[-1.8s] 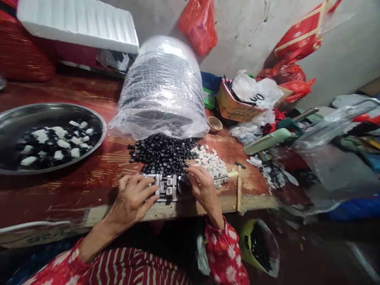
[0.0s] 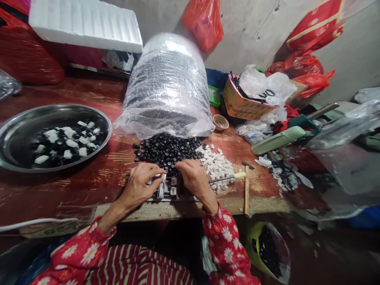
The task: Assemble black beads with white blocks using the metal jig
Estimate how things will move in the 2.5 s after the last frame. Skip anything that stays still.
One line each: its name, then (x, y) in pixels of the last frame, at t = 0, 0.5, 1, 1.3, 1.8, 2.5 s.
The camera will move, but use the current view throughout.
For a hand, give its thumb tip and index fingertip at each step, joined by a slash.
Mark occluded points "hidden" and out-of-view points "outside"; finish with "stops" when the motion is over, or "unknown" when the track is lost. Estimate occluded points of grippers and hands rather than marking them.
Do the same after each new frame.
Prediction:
left hand: (161, 178)/(165, 174) (153, 168)/(154, 167) (144, 167)/(147, 167) (150, 167)/(149, 167) (152, 166)/(152, 166) (144, 190)/(150, 187)
right hand: (182, 168)/(174, 168) (192, 170)/(189, 170) (193, 170)/(191, 172) (194, 169)/(192, 172) (194, 171)/(192, 173) (177, 192)/(172, 192)

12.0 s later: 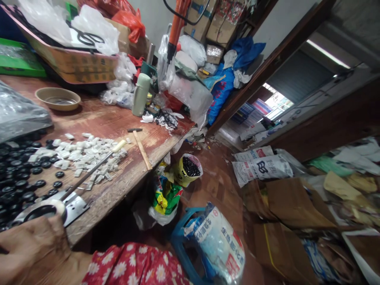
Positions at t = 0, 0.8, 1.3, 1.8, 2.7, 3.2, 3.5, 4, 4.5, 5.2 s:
metal jig lever with cream handle: (96, 167) (96, 167) (96, 167) (96, 167) (96, 167) (96, 167) (96, 167) (96, 167) (79, 181) (44, 176)

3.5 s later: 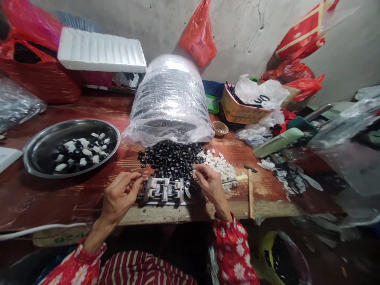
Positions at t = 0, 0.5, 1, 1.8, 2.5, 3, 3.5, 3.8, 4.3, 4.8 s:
metal jig lever with cream handle: (229, 181) (229, 181) (225, 190) (229, 181) (229, 181) (229, 181) (229, 181) (229, 181) (229, 181) (225, 200)
left hand: (141, 180)/(142, 177) (137, 177)/(139, 175) (163, 198)/(163, 179) (159, 171)/(159, 171) (159, 173)/(161, 168) (154, 184)/(160, 183) (155, 183)/(157, 183) (157, 183)/(157, 183) (157, 185)/(158, 182) (156, 194)/(160, 181)
right hand: (198, 171)/(195, 169) (211, 171)/(209, 170) (223, 189)/(222, 189) (189, 170)/(185, 168) (187, 174)/(185, 172) (179, 185)/(174, 185) (177, 184)/(173, 184) (175, 184)/(174, 185) (195, 181)/(191, 178) (227, 202)/(226, 200)

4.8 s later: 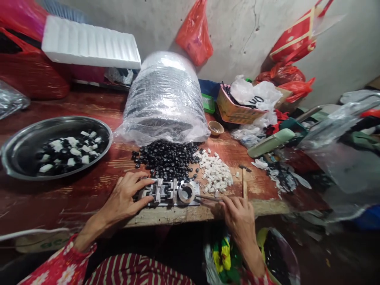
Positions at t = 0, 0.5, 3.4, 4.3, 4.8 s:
metal jig lever with cream handle: (220, 200) (209, 222) (221, 188) (223, 181) (223, 181)
small white block fitted with black beads: (166, 191) (166, 191) hidden hidden (105, 158)
right hand: (222, 202)/(221, 199) (216, 234)/(207, 228) (212, 189)/(210, 181) (208, 213)/(204, 204) (203, 208)/(199, 201)

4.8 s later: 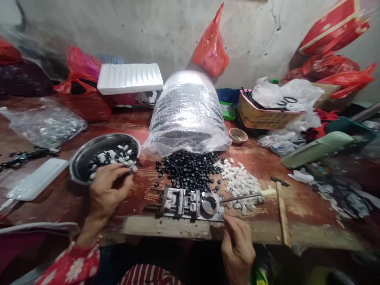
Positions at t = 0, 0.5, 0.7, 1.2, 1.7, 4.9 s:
small white block fitted with black beads: (134, 168) (119, 163) hidden hidden hidden hidden
small white block: hidden hidden (210, 177) (197, 193) (187, 201) hidden
left hand: (129, 176)/(128, 172) (130, 173)/(127, 167) (149, 180)/(151, 176) (158, 182)/(158, 184) (166, 197)/(168, 194) unknown
right hand: (227, 225)/(222, 216) (215, 182)/(210, 179) (214, 181)/(209, 178) (201, 197)/(198, 195) (192, 207)/(188, 205) unknown

